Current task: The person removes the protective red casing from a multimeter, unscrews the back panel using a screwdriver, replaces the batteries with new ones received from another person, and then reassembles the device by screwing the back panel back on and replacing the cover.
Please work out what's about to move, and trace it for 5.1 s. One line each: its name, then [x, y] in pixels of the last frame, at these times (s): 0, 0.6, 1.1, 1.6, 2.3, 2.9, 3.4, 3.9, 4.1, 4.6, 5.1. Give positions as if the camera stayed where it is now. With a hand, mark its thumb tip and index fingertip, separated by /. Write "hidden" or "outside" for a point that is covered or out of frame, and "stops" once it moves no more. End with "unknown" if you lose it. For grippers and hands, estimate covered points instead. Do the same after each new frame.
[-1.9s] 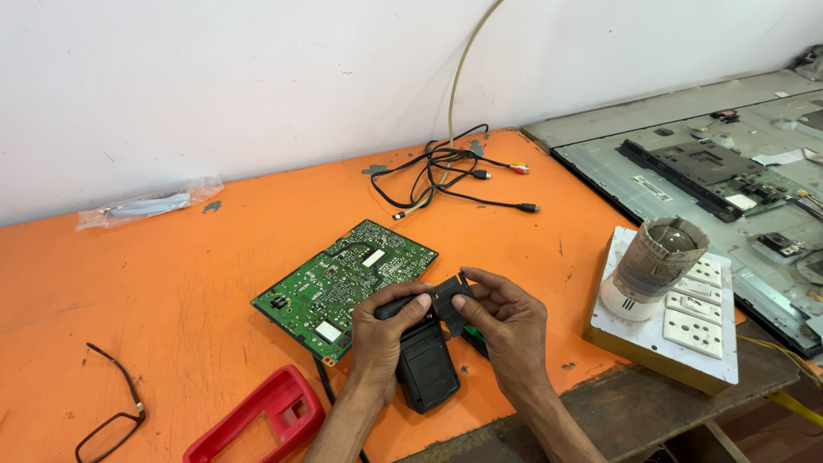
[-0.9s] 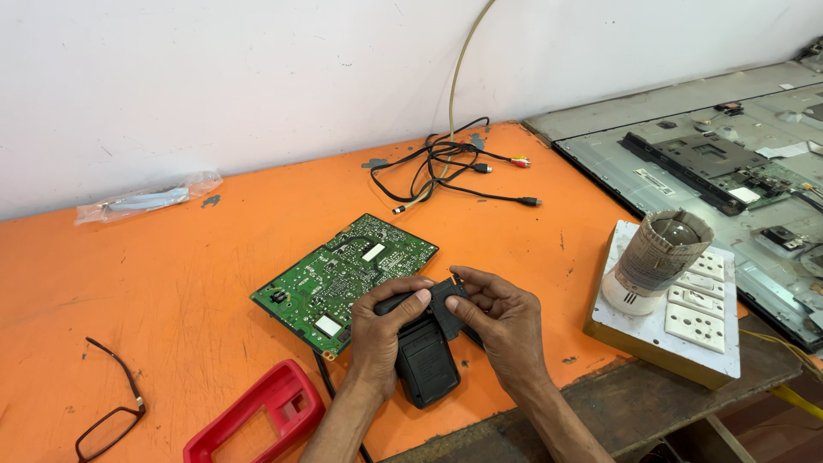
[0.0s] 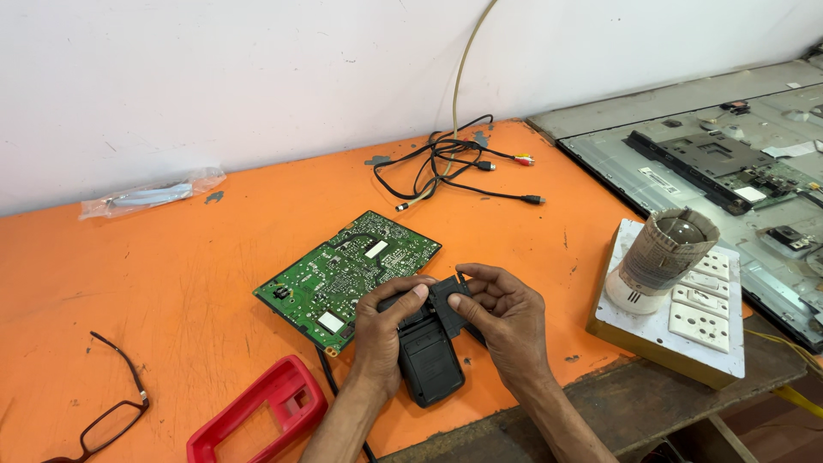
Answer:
black multimeter: [427, 351] [416, 350] [412, 365] [403, 375] [388, 314] [387, 312] [390, 309] [380, 298] [383, 305] [407, 340] [406, 343]
black battery cover with stand: [449, 302] [484, 298] [486, 316] stops
left hand: [422, 294]/[428, 285] [370, 277]/[419, 288] [365, 284]/[425, 298] [360, 287]/[427, 307] [382, 295]/[403, 290] [359, 271]/[400, 291] [365, 269]/[400, 288] [367, 269]/[399, 287] [366, 269]/[399, 287] [383, 274]/[406, 286] [384, 288]/[404, 293]
right hand: [455, 299]/[459, 269] [488, 297]/[496, 277] [517, 284]/[515, 267] outside/[782, 383] outside/[723, 423] outside outside unknown

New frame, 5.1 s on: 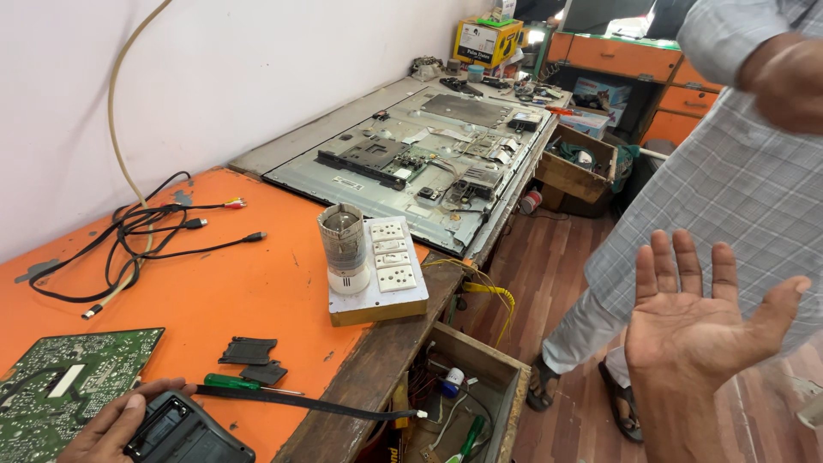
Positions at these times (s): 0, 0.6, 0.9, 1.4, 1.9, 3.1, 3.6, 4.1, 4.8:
black multimeter: [186, 435] [199, 441] [218, 448] outside stops
orange and white battery pack: hidden [678, 250] [526, 304] [183, 403] [154, 382] [159, 393] [140, 405] [133, 408] [139, 399]
left hand: [133, 393]/[167, 383] [160, 394]/[168, 389] [196, 381]/[194, 377] [121, 390]/[169, 362] [176, 388]/[161, 378] [147, 380]/[159, 393] [129, 380]/[148, 402] [121, 379]/[151, 400] [154, 375]/[170, 374]
right hand: [797, 286]/[730, 254] [741, 226]/[703, 224] [492, 318]/[485, 297] [200, 400]/[196, 375] [188, 375]/[181, 353] [167, 391]/[191, 393] [148, 400]/[169, 394] [144, 407]/[169, 396] [180, 371]/[174, 368]

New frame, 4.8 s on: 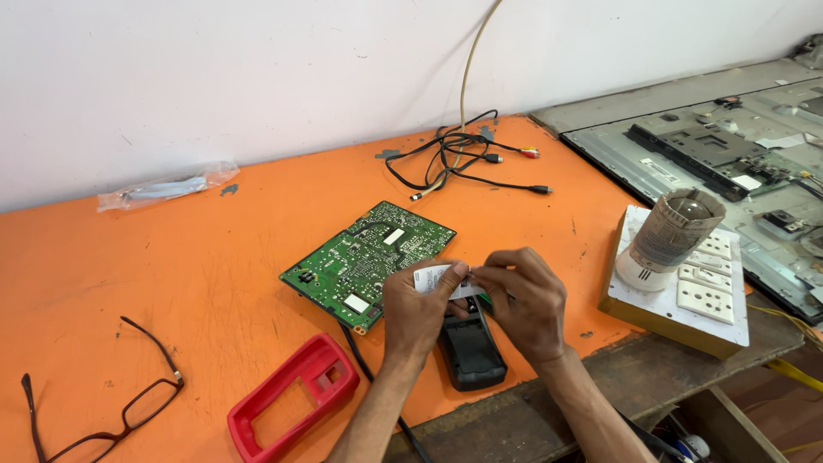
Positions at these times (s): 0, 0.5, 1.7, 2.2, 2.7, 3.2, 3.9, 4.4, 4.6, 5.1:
orange and white battery pack: [446, 279] [434, 268] [438, 280] [423, 272] [451, 277] [463, 284] [424, 266] [428, 263] [441, 273] [435, 270]
orange and white AAA battery: hidden hidden hidden hidden hidden hidden hidden [513, 259] [513, 293] hidden
torn orange and white packaging scrap: hidden hidden hidden [446, 313] [468, 330] [468, 330] [468, 330] [468, 330] [468, 330] [497, 287]
left hand: [462, 265]/[466, 271] [436, 253]/[446, 256] [441, 265]/[441, 260] [422, 257]/[432, 253] [463, 274]/[458, 268] [476, 281]/[475, 273] [427, 257]/[430, 257] [434, 258]/[433, 253] [447, 266]/[449, 261] [443, 265]/[441, 255]
right hand: [481, 273]/[480, 268] [484, 279]/[492, 279] [472, 276]/[475, 274] [445, 317]/[455, 311] [486, 266]/[479, 250] [493, 258]/[459, 265] [514, 267]/[498, 254] [528, 253]/[519, 254] [526, 257]/[515, 275] [498, 277]/[503, 279]

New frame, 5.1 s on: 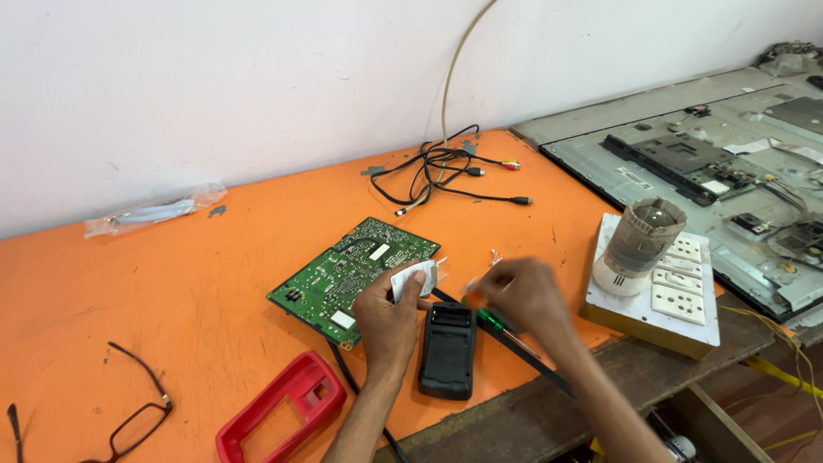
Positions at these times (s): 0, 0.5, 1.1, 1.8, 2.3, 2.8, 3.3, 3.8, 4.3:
black multimeter: [447, 351] [447, 351] [447, 351] [467, 341] [443, 321] [436, 311] [438, 309] stops
orange and white battery pack: [414, 279] [427, 272] [453, 289] outside hidden hidden hidden hidden hidden
orange and white AAA battery: hidden hidden hidden hidden [491, 277] [452, 263] [460, 262] [480, 251] [456, 270]
torn orange and white packaging scrap: [475, 293] [493, 251] hidden hidden hidden hidden hidden hidden hidden
left hand: [421, 274]/[419, 265] [426, 277]/[431, 263] [455, 293]/[461, 290] [486, 330]/[447, 287] [467, 326]/[409, 258] [476, 314]/[420, 259] [469, 305]/[420, 261] stops
right hand: [475, 284]/[481, 285] [487, 264]/[501, 258] [467, 295]/[480, 272] outside [486, 275]/[474, 261] [467, 262]/[454, 249] [473, 265]/[464, 258] [482, 263]/[483, 240] [452, 276]/[464, 265]

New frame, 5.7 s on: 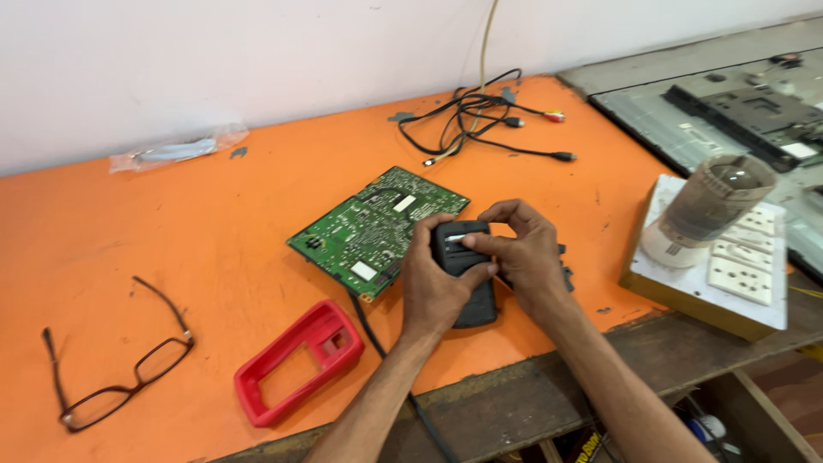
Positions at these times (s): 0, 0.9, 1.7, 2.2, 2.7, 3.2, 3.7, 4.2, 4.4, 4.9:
orange and white AAA battery: [458, 238] [445, 241] [439, 247] [445, 241] [437, 248] [444, 244] stops
orange and white AAA battery: hidden hidden hidden hidden hidden hidden [504, 244] [501, 232] [493, 226] [481, 233]
left hand: [498, 266]/[451, 221] [465, 252]/[447, 227] [451, 246]/[441, 229] [453, 244]/[442, 226] [454, 242]/[445, 231] [452, 243]/[444, 227] [426, 234]/[441, 221] stops
right hand: [468, 236]/[483, 228] [462, 236]/[462, 215] [457, 241]/[451, 218] [470, 240]/[456, 219] [461, 243]/[454, 221] [476, 236]/[455, 219] [500, 244]/[504, 201] [514, 220]/[505, 214] [494, 230]/[499, 197] [478, 244]/[478, 228]

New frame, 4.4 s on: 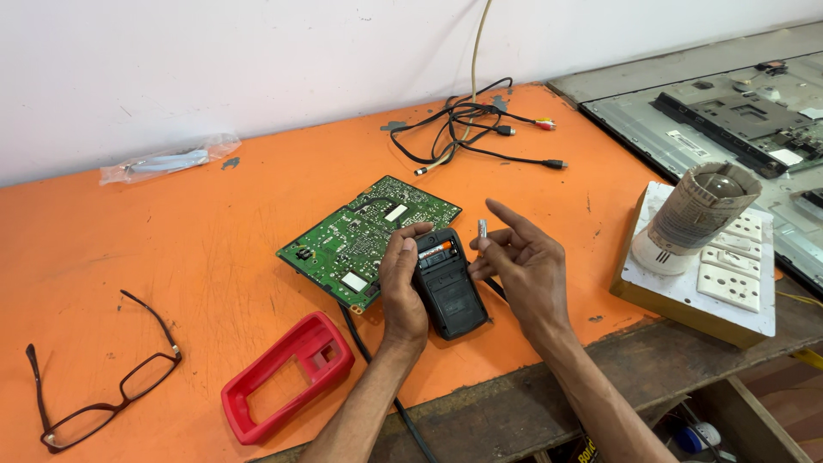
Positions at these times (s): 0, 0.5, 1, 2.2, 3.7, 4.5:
orange and white AAA battery: [482, 234] [470, 241] [495, 232] [449, 238] [467, 241] [447, 254]
left hand: [406, 239]/[433, 229] [409, 240]/[432, 231] [400, 239]/[432, 226] [417, 238]/[443, 239] [441, 249]/[448, 238] [454, 253]/[451, 241]
right hand: [483, 239]/[488, 206] [467, 253]/[467, 236] [486, 237]/[492, 219] [470, 255]/[452, 238] [457, 258]/[453, 248] [467, 254]/[464, 235]

